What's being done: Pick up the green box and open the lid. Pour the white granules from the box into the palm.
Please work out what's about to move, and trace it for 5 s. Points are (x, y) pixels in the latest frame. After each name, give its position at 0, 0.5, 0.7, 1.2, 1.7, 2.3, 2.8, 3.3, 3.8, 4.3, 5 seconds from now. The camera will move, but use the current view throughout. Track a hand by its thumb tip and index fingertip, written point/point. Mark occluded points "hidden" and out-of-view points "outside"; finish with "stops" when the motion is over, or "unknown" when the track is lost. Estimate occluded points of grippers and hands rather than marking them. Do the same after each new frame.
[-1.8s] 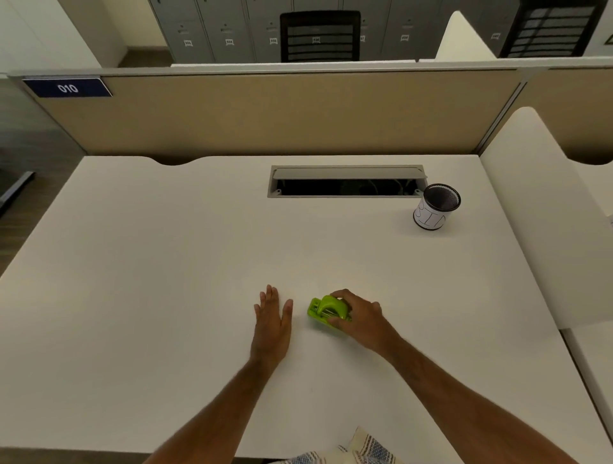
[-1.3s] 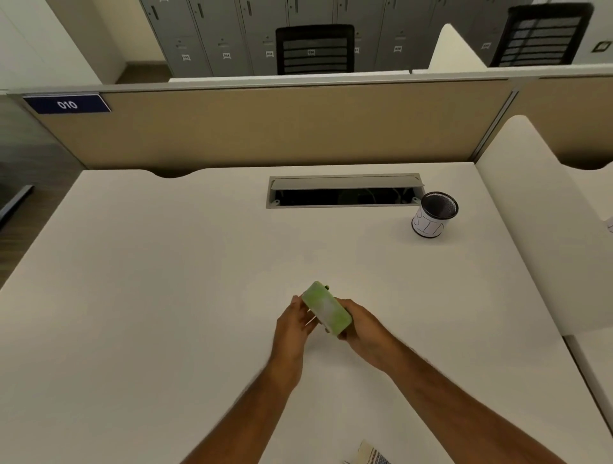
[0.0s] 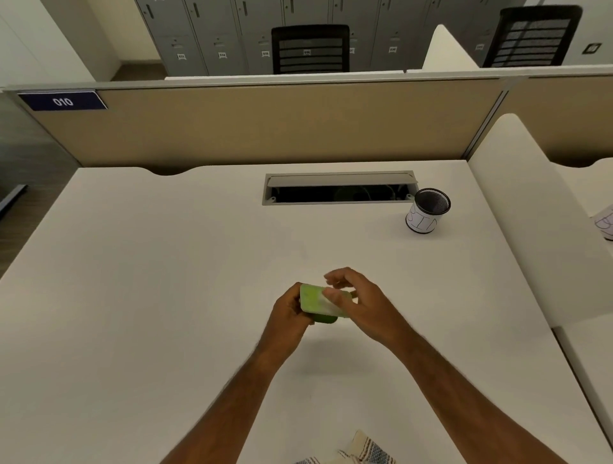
green box (hole punch): (323, 303) (318, 303) (318, 302) (313, 298) (324, 292) (317, 292) (319, 293) (329, 296) (332, 298) (334, 296) (352, 307)
translucent plastic lid: (324, 299) (318, 298) (318, 298) (320, 289) (343, 255) (363, 286) (353, 309) hidden hidden hidden hidden
white paper granules: hidden hidden hidden hidden (326, 293) (321, 294) (322, 295) (332, 299) (344, 304) (343, 304) hidden
left hand: (312, 313)/(323, 299) (314, 303)/(322, 292) (314, 297)/(322, 292) (314, 298)/(318, 294) (316, 302)/(319, 289) (309, 304)/(314, 290) (311, 303)/(315, 290) (323, 303)/(326, 290) (327, 301)/(331, 289) (332, 292)/(334, 291) (334, 319)/(342, 308)
right hand: (329, 289)/(325, 281) (306, 307)/(301, 282) (306, 306)/(301, 284) (304, 297)/(303, 266) (350, 250)/(340, 239) (366, 279)/(359, 270) (357, 299)/(356, 305) (363, 275)/(336, 282) (345, 279)/(324, 280) (339, 279)/(325, 281) (336, 286)/(331, 292)

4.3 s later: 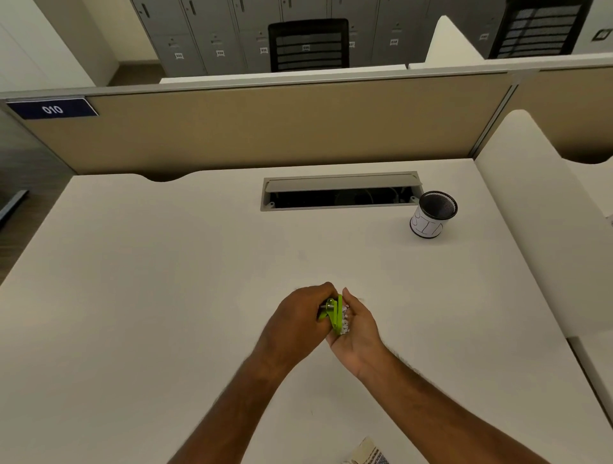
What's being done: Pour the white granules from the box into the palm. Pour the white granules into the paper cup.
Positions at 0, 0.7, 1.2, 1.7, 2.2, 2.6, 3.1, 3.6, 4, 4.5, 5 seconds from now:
green box (hole punch): (334, 314) (354, 325) (353, 328) (325, 295) (310, 284) (309, 279) (321, 258) (330, 247) stops
white paper granules: (345, 319) hidden hidden (342, 318) (360, 299) (386, 270) (428, 214) (455, 189) (450, 194) (436, 208) (436, 208)
left hand: (333, 309)/(335, 308) (335, 337)/(344, 327) (335, 337)/(343, 329) (315, 297)/(322, 285) (309, 292)/(307, 273) (313, 291)/(306, 271) (324, 270)/(320, 250) (333, 256)/(328, 239) (331, 258)/(328, 240) stops
right hand: (340, 292)/(325, 295) (338, 299)/(332, 308) (336, 308)/(328, 312) (336, 291)/(321, 290) (355, 275)/(338, 276) (383, 248)/(367, 246) (431, 196)/(412, 192) (460, 173)/(437, 173) (464, 171)/(440, 176) (468, 167)/(432, 178) (467, 163)/(431, 169)

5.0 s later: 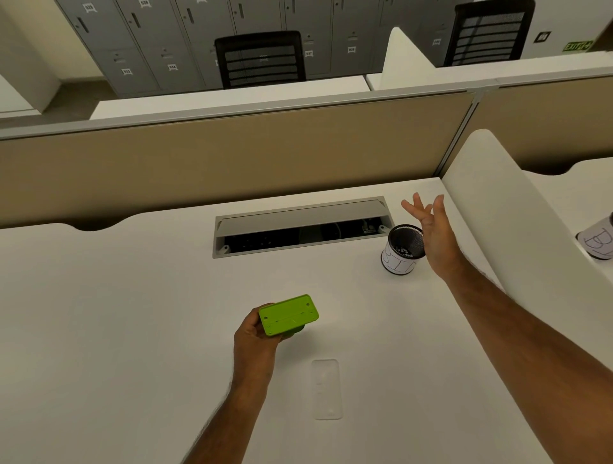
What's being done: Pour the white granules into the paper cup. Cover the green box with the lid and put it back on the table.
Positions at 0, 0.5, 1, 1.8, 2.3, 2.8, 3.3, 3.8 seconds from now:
green box (hole punch): (288, 315) (286, 317) (281, 329) (263, 386) (256, 409) (259, 427) (277, 432) (281, 434)
translucent plastic lid: (327, 388) (327, 388) (327, 388) (327, 388) (327, 390) (334, 414) (292, 380) (262, 436)
left hand: (290, 326)/(284, 305) (288, 328)/(282, 307) (283, 341)/(277, 320) (267, 403)/(259, 378) (261, 424)/(251, 401) (263, 445)/(254, 418) (273, 448)/(257, 418) (276, 444)/(261, 410)
right hand: (436, 199)/(397, 203) (451, 195)/(416, 195) (457, 213)/(419, 212) (329, 343)/(336, 330) (324, 416)/(326, 359) (338, 393)/(335, 389) (316, 378)/(316, 380) (294, 421)/(287, 432)

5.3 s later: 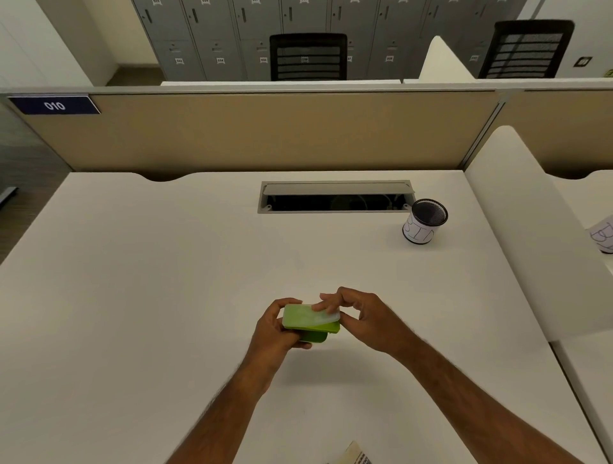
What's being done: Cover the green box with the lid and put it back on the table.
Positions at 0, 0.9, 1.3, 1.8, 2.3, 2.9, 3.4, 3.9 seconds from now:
green box (hole punch): (312, 323) (309, 325) (315, 325) (320, 325) (322, 331) (320, 346) (322, 338) (321, 336)
left hand: (306, 335)/(302, 305) (302, 325)/(304, 312) (307, 322)/(305, 301) (309, 320)/(313, 311) (321, 336)/(315, 320) (317, 338)/(309, 336) (319, 332)/(304, 327) (314, 329)/(298, 320)
right hand: (335, 312)/(333, 314) (333, 329)/(319, 310) (338, 321)/(324, 311) (341, 320)/(329, 313) (344, 327)/(333, 321) (329, 345)/(334, 334) (329, 341)/(338, 328) (331, 336)/(341, 323)

